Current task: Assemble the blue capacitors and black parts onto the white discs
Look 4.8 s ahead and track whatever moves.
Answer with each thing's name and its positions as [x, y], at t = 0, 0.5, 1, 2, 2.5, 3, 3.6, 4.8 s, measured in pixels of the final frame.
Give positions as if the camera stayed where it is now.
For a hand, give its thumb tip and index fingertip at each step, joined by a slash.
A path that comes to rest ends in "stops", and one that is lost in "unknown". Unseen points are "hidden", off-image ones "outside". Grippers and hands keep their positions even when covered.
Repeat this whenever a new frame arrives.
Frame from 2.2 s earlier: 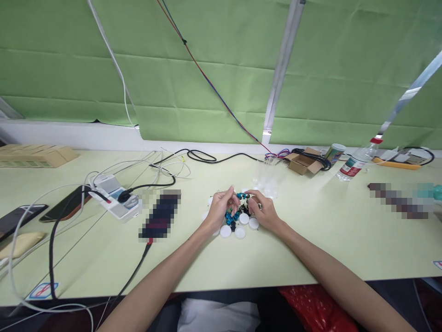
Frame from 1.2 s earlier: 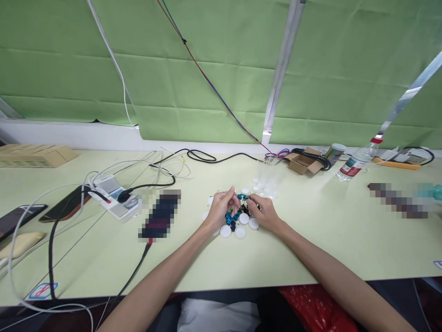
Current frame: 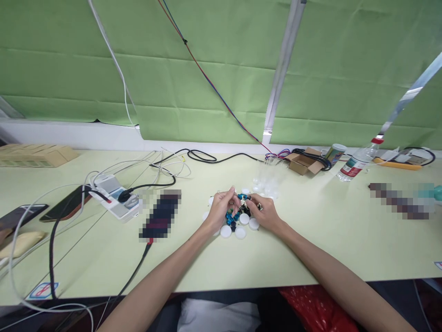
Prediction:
right hand: [247, 202]/[247, 206] [248, 202]/[245, 201] [251, 199]/[254, 214] [248, 202]/[245, 202] [250, 200]/[254, 214] [247, 203]/[254, 214] [247, 203]/[244, 200] [247, 203]/[246, 197]

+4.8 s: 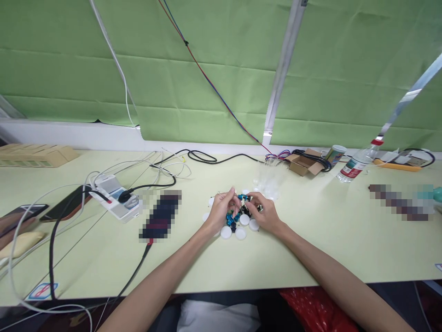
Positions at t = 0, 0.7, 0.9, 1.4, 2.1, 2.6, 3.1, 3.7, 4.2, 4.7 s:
right hand: [248, 204]/[246, 198] [248, 203]/[255, 214] [247, 204]/[254, 213] [248, 204]/[247, 201] [249, 202]/[246, 201] [249, 202]/[246, 204] [251, 200]/[249, 210] [248, 203]/[247, 201] [252, 199]/[249, 207] [247, 204]/[247, 199]

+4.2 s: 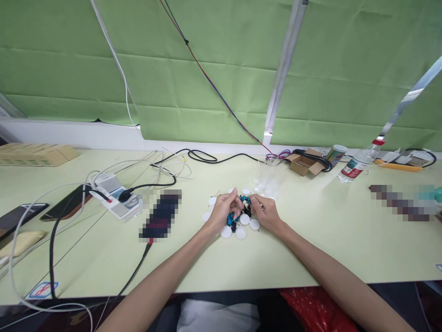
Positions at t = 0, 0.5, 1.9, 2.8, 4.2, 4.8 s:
right hand: [253, 199]/[249, 207] [247, 203]/[247, 199] [249, 202]/[249, 208] [248, 204]/[246, 200] [251, 201]/[250, 209] [247, 205]/[248, 197]

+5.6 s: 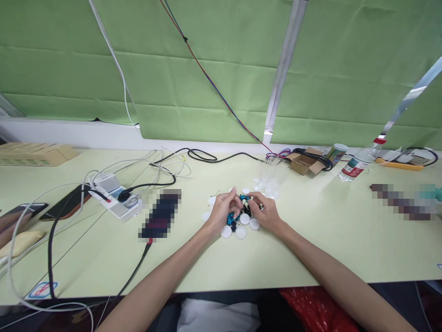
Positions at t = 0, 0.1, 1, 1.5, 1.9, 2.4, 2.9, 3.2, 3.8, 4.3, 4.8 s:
threaded needle with blue sequins: [235, 199] [236, 199] [236, 199] [236, 199] [236, 199] [238, 197] [247, 199] [247, 199] [250, 196] [248, 200] [244, 195]
left hand: [237, 188]/[241, 207] [236, 188]/[240, 207] [237, 188]/[241, 208] [237, 187]/[240, 207] [237, 188]/[241, 208] [239, 189]/[242, 208] [249, 197]/[246, 204] [249, 198]/[245, 206] [250, 199]/[248, 197] [246, 196]/[247, 198] [245, 194]/[244, 198]
right hand: [249, 201]/[247, 200] [248, 204]/[247, 195] [251, 200]/[250, 209] [248, 204]/[247, 198] [249, 202]/[247, 203] [250, 201]/[249, 205] [251, 200]/[251, 205] [252, 199]/[253, 209] [255, 193]/[256, 206] [251, 197]/[251, 216] [261, 190]/[253, 198]

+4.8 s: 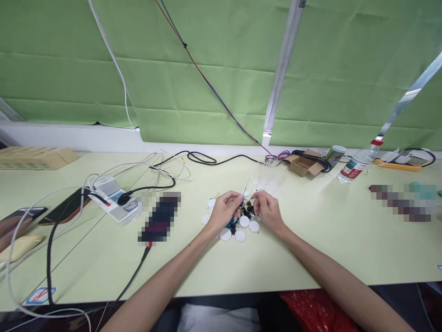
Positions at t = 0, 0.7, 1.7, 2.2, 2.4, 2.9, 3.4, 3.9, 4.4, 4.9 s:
threaded needle with blue sequins: [244, 197] [247, 202] [251, 203] [250, 206] [247, 207] [245, 209] [245, 208] [242, 204] [236, 170] [238, 174]
small clear plastic jar: hidden hidden hidden hidden hidden [253, 183] [234, 178] [227, 190] [221, 189] [222, 193]
left hand: [244, 196]/[244, 201] [247, 198]/[246, 209] [247, 201]/[248, 206] [243, 192]/[248, 182] [249, 181]/[258, 169] [256, 179]/[257, 179] [237, 183]/[231, 167] [230, 194]/[231, 180] [224, 190]/[218, 175] [227, 192]/[226, 179]
right hand: [260, 193]/[253, 201] [259, 189]/[251, 192] [262, 194]/[258, 203] [254, 202]/[255, 210] [253, 203]/[253, 210] [252, 205]/[251, 212] [251, 206]/[250, 213] [249, 198]/[249, 205] [241, 152]/[245, 167] [243, 161]/[245, 167]

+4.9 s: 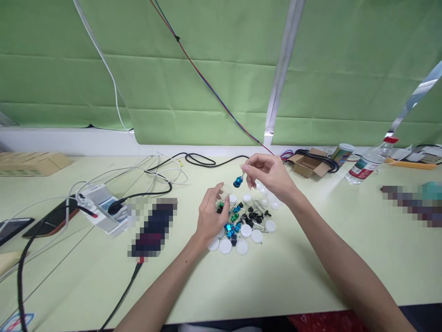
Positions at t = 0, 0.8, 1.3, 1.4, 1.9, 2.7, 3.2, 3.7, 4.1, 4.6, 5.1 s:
threaded needle with blue sequins: [238, 182] [230, 191] [224, 196] [224, 196] [222, 198] [222, 199] [223, 200] [223, 200] [223, 201] [223, 203] [222, 204]
right hand: [243, 167]/[246, 172] [241, 173]/[241, 177] [232, 182]/[237, 182] [231, 182]/[237, 183] [229, 185]/[237, 187] [229, 184]/[237, 188] [229, 186]/[238, 189] [235, 178]/[239, 184] [238, 181]/[233, 188] [237, 182]/[229, 190] [237, 185]/[229, 192]

